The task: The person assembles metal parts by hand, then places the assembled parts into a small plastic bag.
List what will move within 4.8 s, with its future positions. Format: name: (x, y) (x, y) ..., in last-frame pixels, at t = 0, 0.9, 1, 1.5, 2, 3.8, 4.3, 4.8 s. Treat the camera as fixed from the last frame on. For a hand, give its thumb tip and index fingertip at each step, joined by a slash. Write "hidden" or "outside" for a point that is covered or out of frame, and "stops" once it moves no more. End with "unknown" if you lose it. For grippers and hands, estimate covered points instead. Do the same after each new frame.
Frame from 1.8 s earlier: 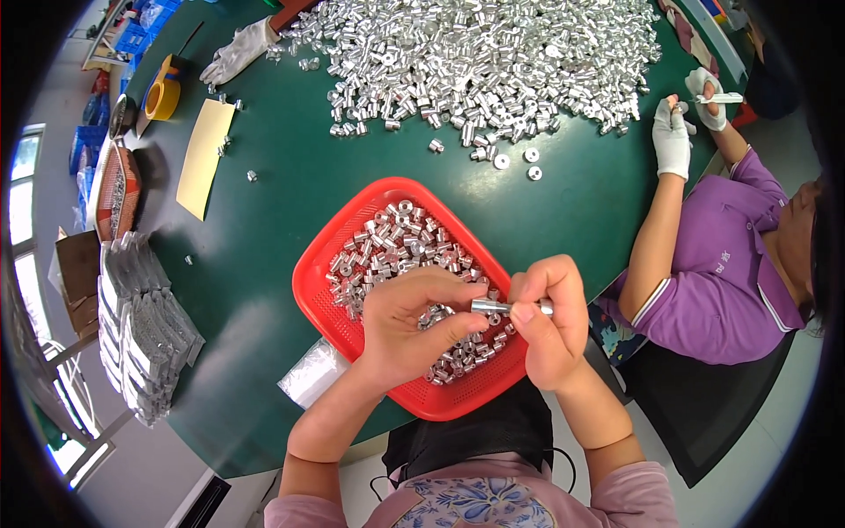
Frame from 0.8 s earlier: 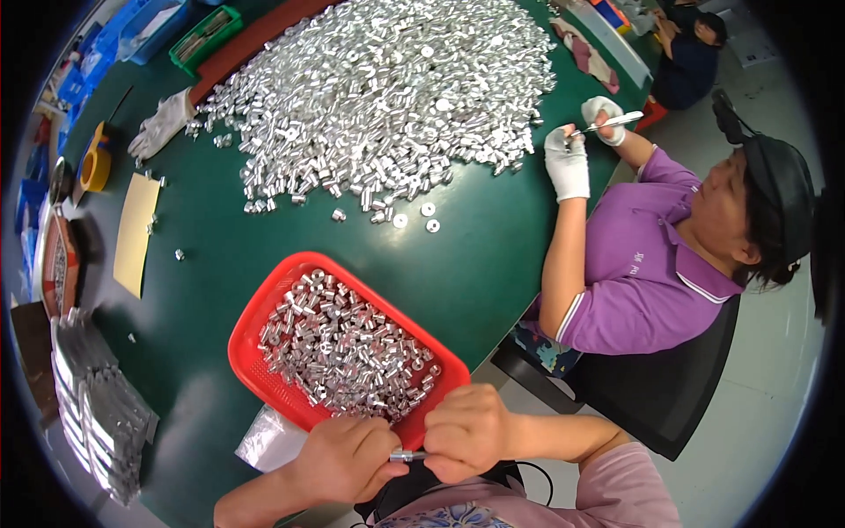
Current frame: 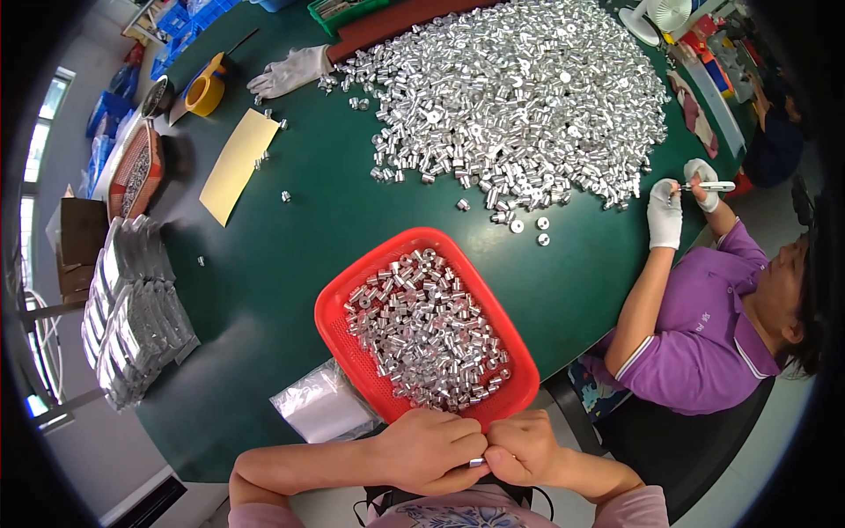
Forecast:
steel rod gauge tool: (511, 453) (554, 414) (552, 411) (550, 400) (508, 413) (570, 357) (538, 366) (516, 379)
small silver metal bushing: (475, 462) (349, 210) (354, 212) (349, 204) (358, 206) stops
small silver metal bushing: (285, 197) (285, 197) (285, 197) (285, 197) (279, 201) (415, 258) (340, 199) (342, 200)
left hand: (483, 467)/(465, 453) (359, 218)/(351, 208) (366, 220)/(354, 210) (352, 210)/(346, 198) (279, 201)/(272, 197) (416, 288)/(418, 267) (337, 203)/(334, 194) (371, 198)/(369, 183)
right hand: (485, 454)/(500, 453) (562, 405)/(553, 427) (569, 400)/(560, 425) (568, 393)/(560, 415) (519, 413)/(522, 424) (571, 349)/(568, 373) (540, 354)/(547, 374) (514, 371)/(522, 385)

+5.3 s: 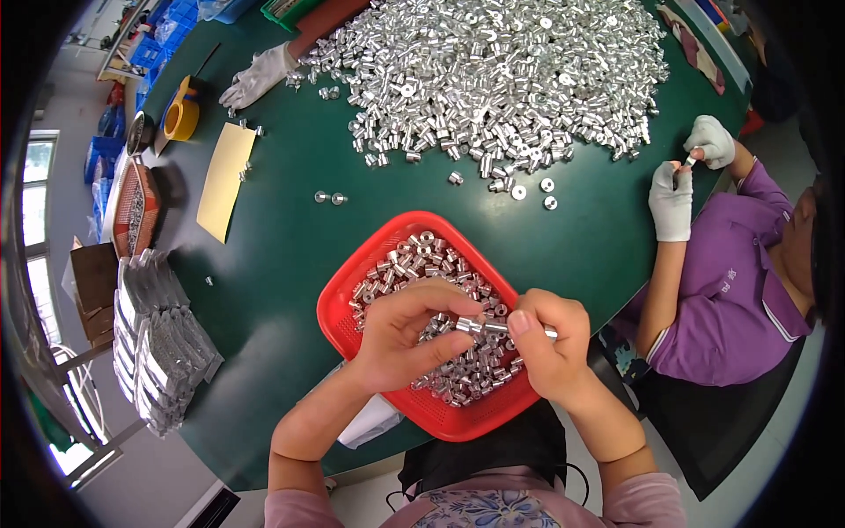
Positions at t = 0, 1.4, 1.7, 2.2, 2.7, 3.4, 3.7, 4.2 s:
steel rod gauge tool: (515, 329) (537, 339) (540, 343) (540, 364) (613, 264) (618, 311) (612, 331) (597, 332)
small silver metal bushing: (467, 325) (348, 179) (345, 196) (342, 203) (339, 213) stops
small silver metal bushing: hidden hidden hidden (601, 263) (596, 268) (565, 291) (589, 306) (577, 313)
left hand: (466, 347)/(475, 309) (353, 184)/(344, 171) (346, 202)/(340, 192) (349, 186)/(350, 175) (412, 267)/(421, 257) (551, 308)/(557, 263) (558, 324)/(576, 292) (549, 328)/(570, 300)
right hand: (508, 321)/(520, 340) (538, 322)/(550, 345) (537, 330)/(548, 352) (522, 361)/(523, 363) (589, 280)/(600, 267) (588, 320)/(608, 296) (612, 327)/(625, 313) (601, 324)/(612, 316)

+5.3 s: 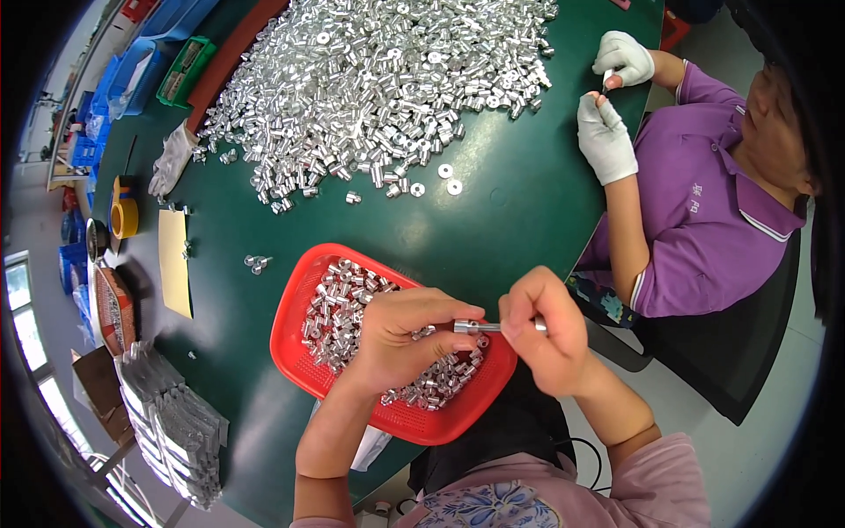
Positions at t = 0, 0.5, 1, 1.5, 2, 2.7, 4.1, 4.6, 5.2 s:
steel rod gauge tool: (507, 327) (508, 363) (509, 422) (518, 432) (543, 362) (507, 307) (500, 316) (485, 336) (495, 329)
small silver metal bushing: (466, 326) (468, 355) (481, 414) (455, 374) (432, 337) (468, 294) (459, 313) (457, 335) (460, 324)
left hand: (473, 340)/(476, 308) (480, 365)/(473, 357) (495, 425)/(483, 418) (505, 445)/(488, 445) (423, 335)/(443, 336) (448, 291)/(473, 279) (463, 338)/(472, 297) (461, 350)/(470, 321) (465, 340)/(469, 313)
right hand: (505, 331)/(509, 319) (504, 371)/(516, 349) (510, 421)/(532, 414) (515, 439)/(544, 418) (540, 377)/(552, 369) (510, 305)/(522, 318) (506, 324)/(515, 307) (493, 343)/(504, 331) (509, 334)/(515, 325)

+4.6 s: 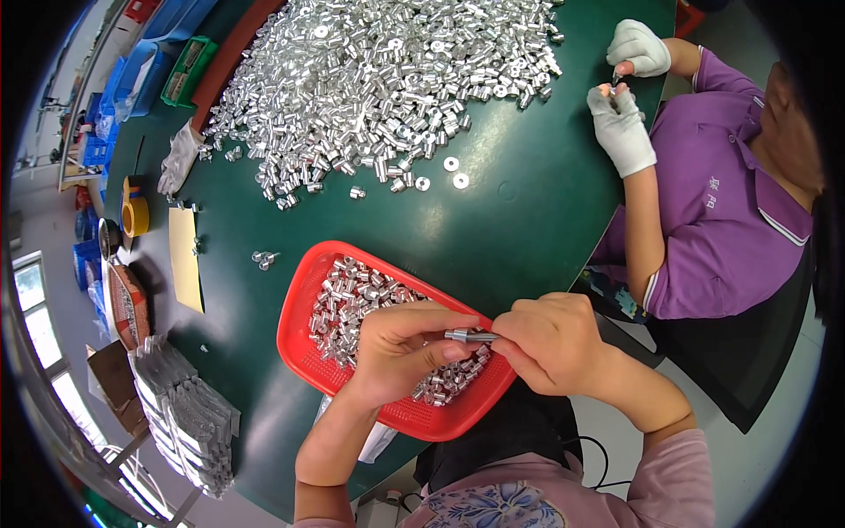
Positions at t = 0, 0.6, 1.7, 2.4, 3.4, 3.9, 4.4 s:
steel rod gauge tool: (486, 337) (498, 329) (563, 337) (589, 314) (559, 323) (550, 370) (545, 392)
small silver metal bushing: (457, 335) (461, 323) hidden hidden (495, 248) stops
small silver metal bushing: hidden hidden hidden (552, 272) (535, 308) hidden hidden
left hand: (461, 350)/(472, 321) (467, 339)/(472, 311) (530, 251)/(529, 238) (542, 265)/(552, 257) (528, 319)/(543, 294) (530, 356)/(517, 353) (526, 376)/(509, 379)
right hand: (494, 344)/(505, 333) (513, 335)/(518, 325) (557, 343)/(557, 334) (584, 312)/(590, 320) (553, 325)/(572, 333) (538, 370)/(559, 372) (535, 391)/(561, 396)

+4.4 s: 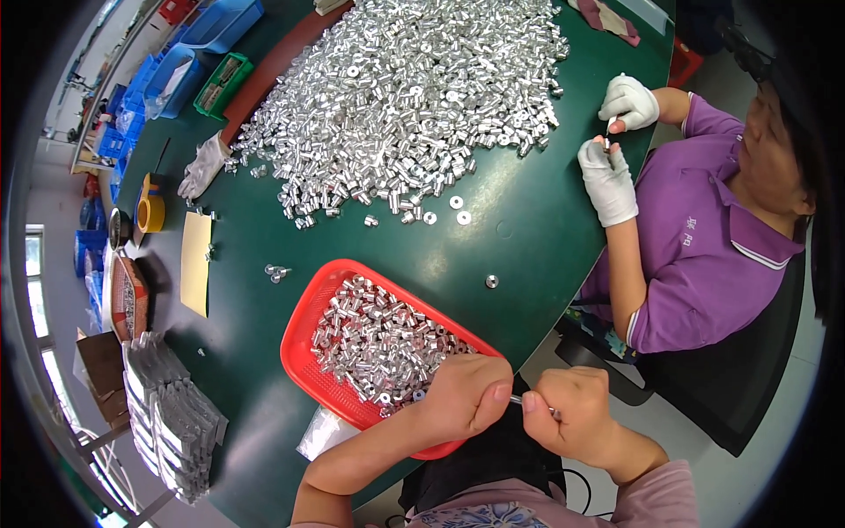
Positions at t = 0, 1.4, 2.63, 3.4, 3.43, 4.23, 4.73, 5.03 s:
steel rod gauge tool: (531, 404) (501, 384) (507, 382) (480, 372) (480, 372) (489, 355) (486, 368) (487, 373)
small silver metal bushing: hidden (472, 380) (440, 370) (453, 378) (453, 378) (438, 368) (444, 359) (449, 366)
left hand: (514, 387)/(498, 392) (487, 401)/(488, 373) (450, 378)/(449, 353) (453, 385)/(451, 366) (453, 385)/(450, 367) (449, 379)/(443, 347) (442, 369)/(450, 347) (448, 384)/(453, 353)
right hand: (522, 402)/(546, 409) (508, 397)/(515, 398) (504, 395)/(500, 386) (468, 393)/(471, 371) (468, 392)/(471, 370) (481, 368)/(481, 354) (477, 369)/(493, 373) (479, 371)/(498, 377)

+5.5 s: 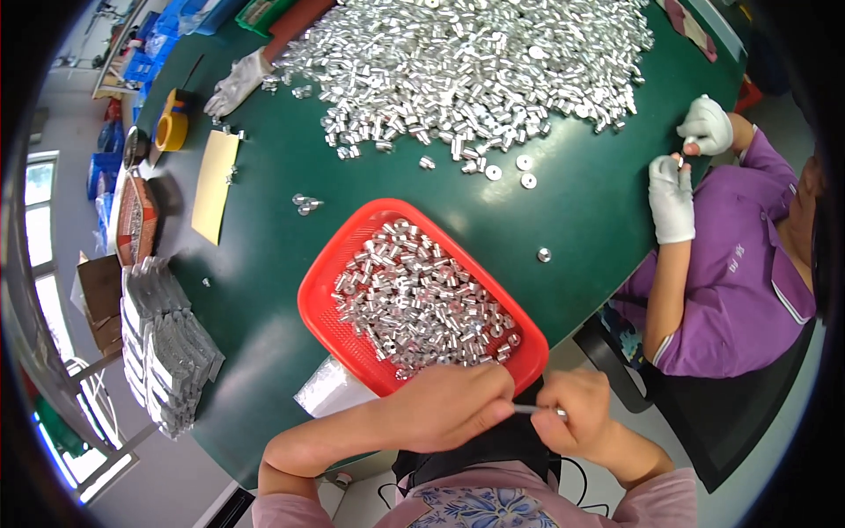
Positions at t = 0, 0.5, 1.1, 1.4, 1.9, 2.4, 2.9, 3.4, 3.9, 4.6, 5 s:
steel rod gauge tool: (539, 411) (510, 458) (507, 465) (515, 433) (529, 491) (574, 387) (586, 354) (586, 341) (580, 344) (539, 265) (481, 255)
small silver metal bushing: hidden hidden hidden hidden hidden hidden hidden hidden hidden (416, 170) (433, 247)
left hand: (508, 402)/(495, 395) (497, 457)/(483, 452) (492, 456)/(480, 461) (503, 439)/(490, 432) (479, 491)/(448, 499) (516, 307)/(526, 295) (532, 254)/(537, 243) (513, 229)/(506, 219) (322, 80)/(324, 73) (396, 172)/(410, 170) (404, 244)/(417, 245)
right hand: (522, 420)/(545, 410) (497, 465)/(522, 458) (504, 472)/(533, 467) (513, 442)/(538, 436) (545, 489)/(565, 477) (566, 397)/(569, 391) (581, 366)/(580, 366) (582, 350)/(581, 353) (576, 351)/(576, 349) (510, 271)/(519, 250) (432, 267)/(440, 230)

